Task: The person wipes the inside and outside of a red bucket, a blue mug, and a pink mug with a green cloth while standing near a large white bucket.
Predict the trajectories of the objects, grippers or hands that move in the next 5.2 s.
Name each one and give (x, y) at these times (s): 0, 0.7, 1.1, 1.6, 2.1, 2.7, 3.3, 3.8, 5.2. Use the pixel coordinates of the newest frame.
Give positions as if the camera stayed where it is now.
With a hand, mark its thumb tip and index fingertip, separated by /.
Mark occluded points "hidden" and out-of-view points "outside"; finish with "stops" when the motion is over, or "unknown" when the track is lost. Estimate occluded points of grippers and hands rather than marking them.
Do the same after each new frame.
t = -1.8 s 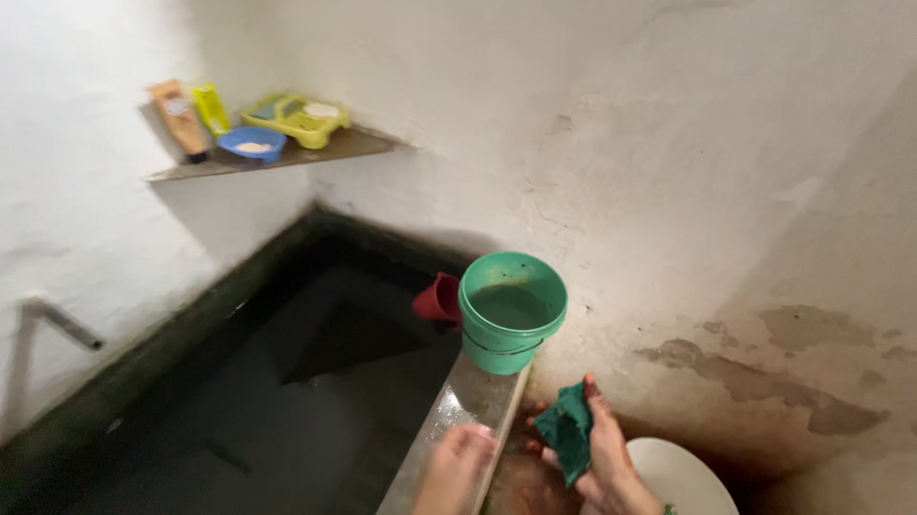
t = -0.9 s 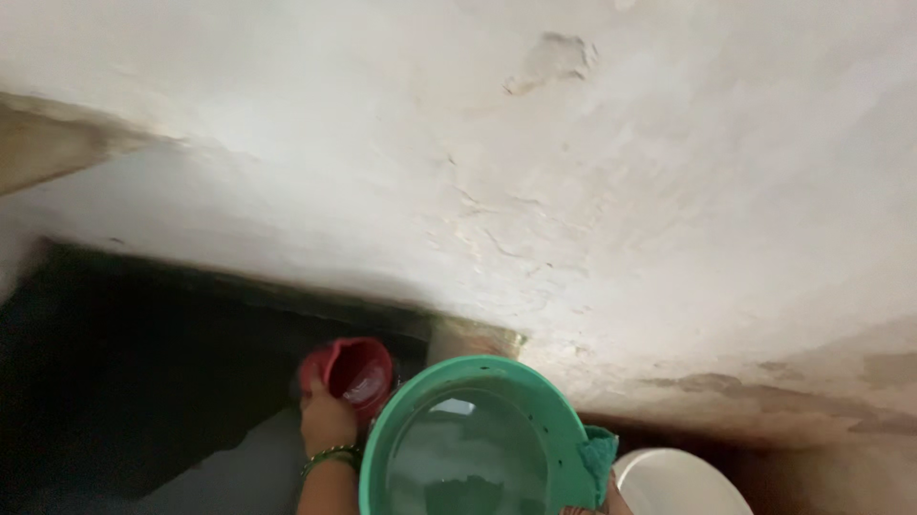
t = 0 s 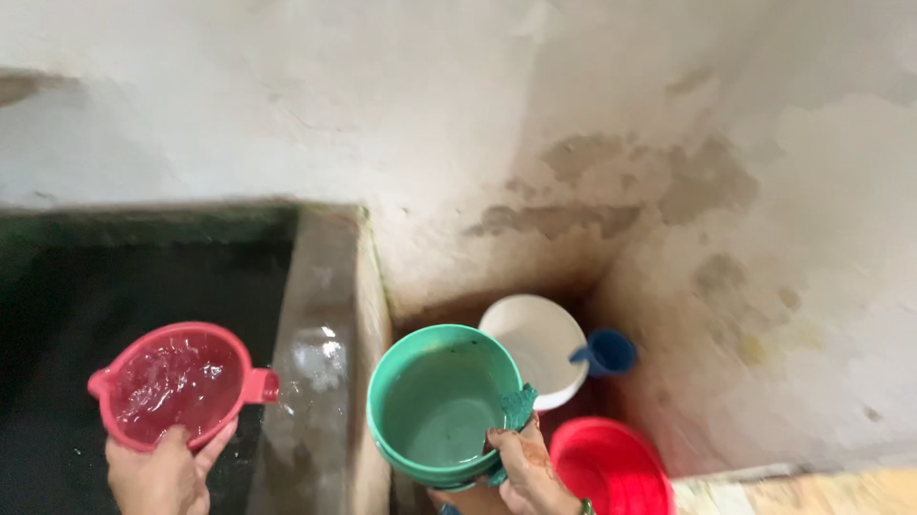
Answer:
small green bucket: (446, 405) outside outside outside (474, 496) outside stops
pink mug: (175, 386) outside outside (481, 473) (443, 419) (440, 404) stops
green cloth: (517, 412) outside outside outside (506, 492) (506, 444) (506, 463) (506, 480) hidden
red bucket: (609, 469) (609, 469) (609, 469) (609, 469) (609, 469) (609, 469) (607, 487) (589, 469) outside
left hand: (183, 429)/(143, 389) outside/(557, 512) outside (475, 502)/(465, 476) (442, 439)/(432, 424) (506, 432)/(496, 436) (472, 463)/(463, 451) (511, 473)/(509, 463) outside
right hand: (491, 429)/(504, 405) outside outside outside (501, 501)/(502, 473) (507, 459)/(516, 433) (625, 467)/(634, 453) (657, 486)/(666, 461) (622, 510)/(623, 473)

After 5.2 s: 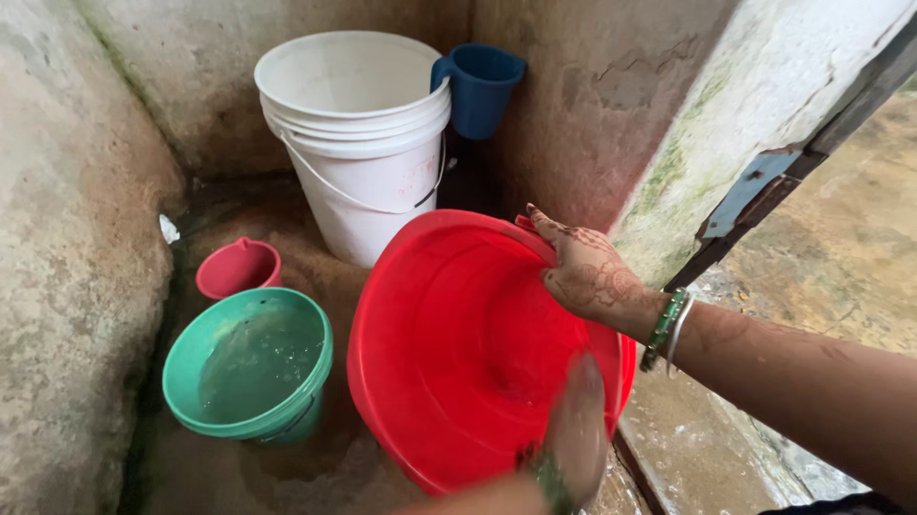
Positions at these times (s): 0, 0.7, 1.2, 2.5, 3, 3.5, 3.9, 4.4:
green cloth: hidden hidden (440, 413) hidden (458, 458) (561, 322) hidden hidden
red bucket: (484, 358) (479, 351) (512, 359) (476, 354) (489, 341) (463, 321) (486, 362) (496, 352)
left hand: (578, 363)/(573, 342) (568, 320)/(584, 306) (422, 449)/(431, 434) (569, 401)/(581, 373) (434, 480)/(465, 447) (607, 343)/(562, 297) (417, 394)/(423, 353) (605, 346)/(588, 333)
right hand: (552, 272)/(536, 204) (555, 272)/(539, 200) (562, 263)/(546, 197) (552, 274)/(531, 202) (573, 256)/(560, 191) (541, 256)/(531, 209) (563, 287)/(525, 240) (568, 279)/(526, 221)

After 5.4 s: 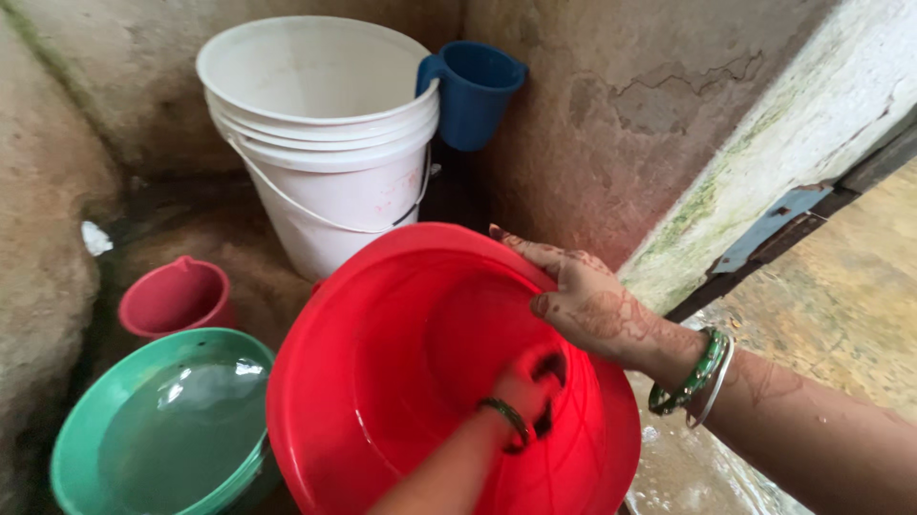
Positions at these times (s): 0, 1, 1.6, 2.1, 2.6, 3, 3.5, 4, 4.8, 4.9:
green cloth: (549, 379) (443, 351) (476, 280) (484, 326) (451, 318) (480, 334) (512, 343) (514, 345) (432, 327) (474, 283)
red bucket: (451, 379) (466, 356) (470, 354) (456, 348) (464, 345) (469, 345) (477, 347) (470, 347) (461, 362) (461, 358)
left hand: (538, 377)/(542, 353) (467, 378)/(478, 355) (463, 285)/(462, 281) (471, 321)/(465, 326) (495, 335)/(493, 330) (484, 342)/(482, 334) (500, 334)/(485, 320) (504, 366)/(502, 350) (448, 366)/(454, 346) (430, 329)/(429, 310)
right hand: (548, 307)/(499, 235) (537, 283)/(507, 237) (568, 287)/(520, 230) (561, 278)/(507, 224) (575, 283)/(527, 235) (577, 280)/(533, 234) (581, 284)/(539, 236) (576, 286)/(532, 235) (560, 289)/(519, 240) (557, 289)/(516, 241)

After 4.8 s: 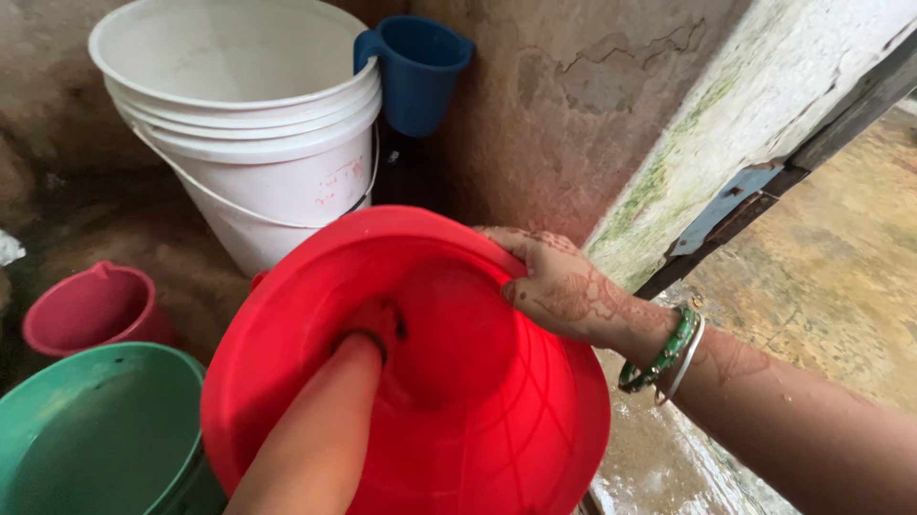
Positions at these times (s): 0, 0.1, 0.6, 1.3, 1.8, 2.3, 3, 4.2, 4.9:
green cloth: (396, 322) (439, 275) (470, 326) (528, 421) (514, 437) (495, 460) (257, 182) (453, 250) (468, 268)
red bucket: (407, 369) (406, 365) (412, 368) (391, 366) (402, 399) (361, 349) (415, 425) (409, 380) (423, 391)
left hand: (413, 363)/(420, 341) (393, 325)/(392, 305) (469, 326)/(462, 317) (518, 349)/(518, 362) (336, 264)/(375, 232) (516, 410)/(497, 389) (269, 183)/(256, 153) (460, 279)/(434, 231) (373, 265)/(380, 265)
right hand: (514, 287)/(471, 233) (511, 288)/(467, 234) (513, 287)/(470, 233) (503, 277)/(479, 220) (512, 286)/(475, 220) (491, 286)/(491, 203) (455, 341)/(463, 293) (477, 239)/(463, 222) (452, 256)/(452, 228)

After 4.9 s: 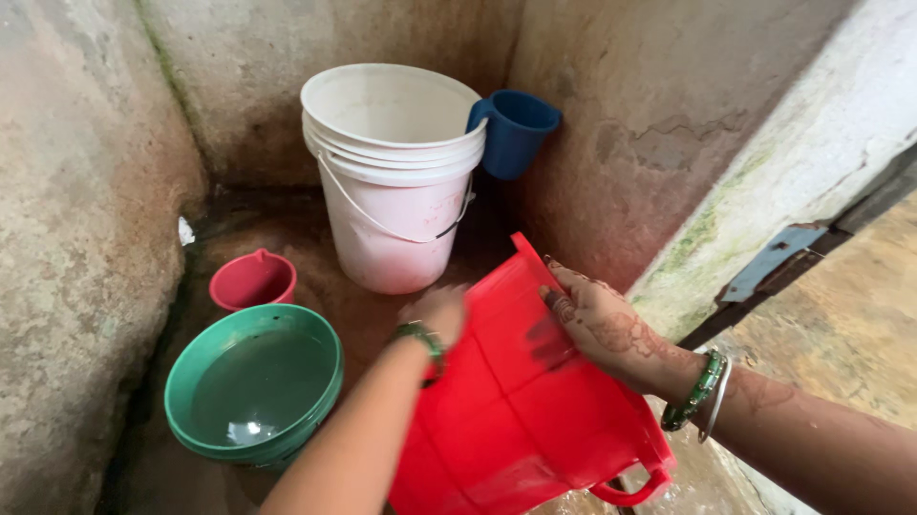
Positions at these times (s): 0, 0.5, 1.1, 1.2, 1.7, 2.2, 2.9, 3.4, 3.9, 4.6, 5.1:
green cloth: (555, 300) (565, 311) hidden hidden hidden hidden (449, 411) (474, 422) (499, 432) (529, 385) (551, 350)
red bucket: (509, 393) (495, 397) (512, 398) (505, 390) (497, 392) (490, 402) (497, 372) (496, 389) (508, 382) (510, 391) (505, 379)
left hand: (455, 299)/(457, 301) (556, 331)/(554, 306) (410, 331)/(407, 327) (463, 306)/(461, 312) (470, 459)/(462, 398) (406, 306)/(404, 331) (500, 469)/(482, 405) (418, 280)/(418, 306) (521, 481)/(530, 433) (432, 296)/(429, 309) (590, 418)/(572, 351)
right hand: (544, 289)/(540, 271) (560, 266)/(549, 274) (559, 271)/(548, 269) (555, 268)/(546, 267) (558, 269)/(547, 264) (524, 304)/(514, 260) (528, 253)/(520, 262) (510, 276)/(503, 242) (544, 261)/(536, 268) (559, 312)/(555, 258) (574, 273)/(566, 264)

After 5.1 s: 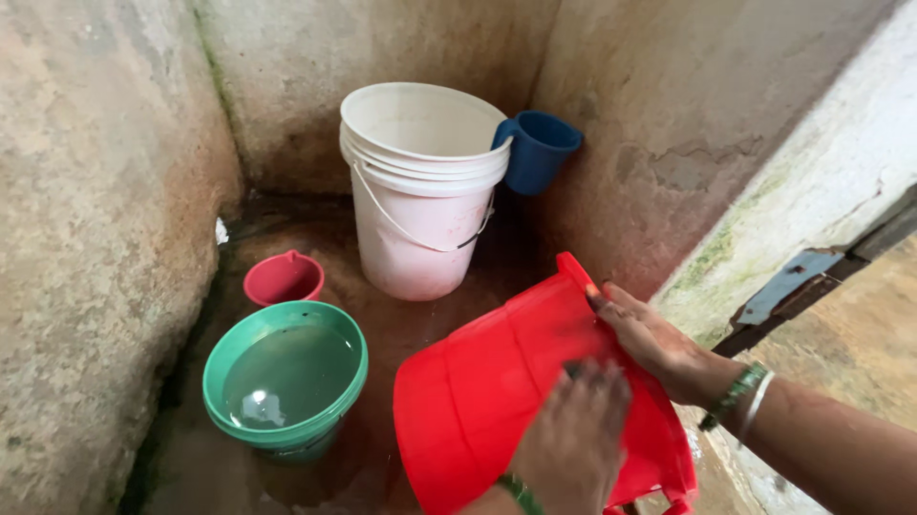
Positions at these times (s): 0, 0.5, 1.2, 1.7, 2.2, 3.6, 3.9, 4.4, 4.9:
green cloth: (576, 372) hidden hidden (552, 404) hidden (439, 419) (452, 447) (426, 408) (400, 371)
red bucket: (530, 398) (528, 379) (540, 413) (532, 406) (519, 392) (519, 378) (518, 372) (519, 387) (519, 385)
left hand: (611, 439)/(597, 374) (524, 273)/(510, 258) (434, 369)/(440, 387) (593, 470)/(578, 406) (427, 326)/(432, 349) (465, 414)/(429, 370) (478, 448)/(433, 401) (468, 312)/(454, 295) (468, 412)/(426, 360)
right hand: (601, 302)/(591, 294) (593, 337)/(576, 325) (523, 347)/(542, 283) (549, 312)/(586, 268) (531, 325)/(558, 260) (524, 269)/(550, 226) (528, 268)/(557, 227) (520, 281)/(549, 229) (524, 280)/(557, 235)

